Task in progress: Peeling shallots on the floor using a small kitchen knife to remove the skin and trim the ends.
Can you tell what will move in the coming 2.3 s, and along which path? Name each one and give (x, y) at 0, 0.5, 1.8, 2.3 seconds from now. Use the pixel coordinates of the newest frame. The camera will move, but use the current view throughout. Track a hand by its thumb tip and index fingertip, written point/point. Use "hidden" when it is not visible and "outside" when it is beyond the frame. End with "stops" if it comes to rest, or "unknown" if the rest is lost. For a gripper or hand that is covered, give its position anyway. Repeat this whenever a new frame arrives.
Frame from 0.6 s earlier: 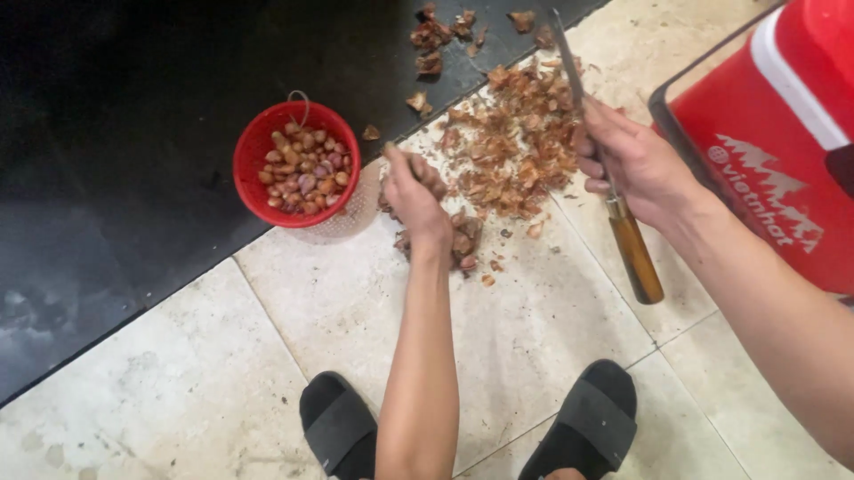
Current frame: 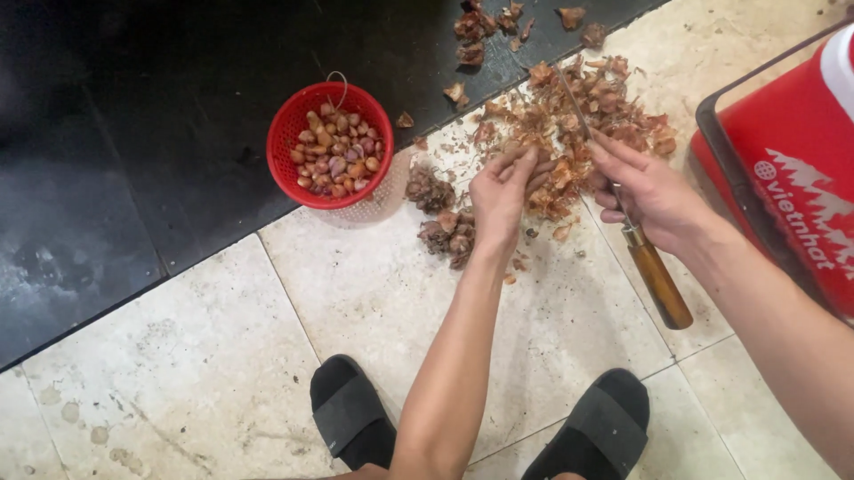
kitchen knife with wooden handle: (622, 207) (617, 207) (640, 218) (621, 208)
small unpeeled shallot: (523, 160) (531, 145) (562, 139) (552, 132)
left hand: (527, 152)/(528, 141) (517, 147)/(527, 134) (565, 141)/(564, 132) (541, 129)/(551, 116)
right hand: (598, 155)/(580, 137) (594, 156)/(576, 142) (610, 159)/(599, 123) (601, 169)/(579, 114)

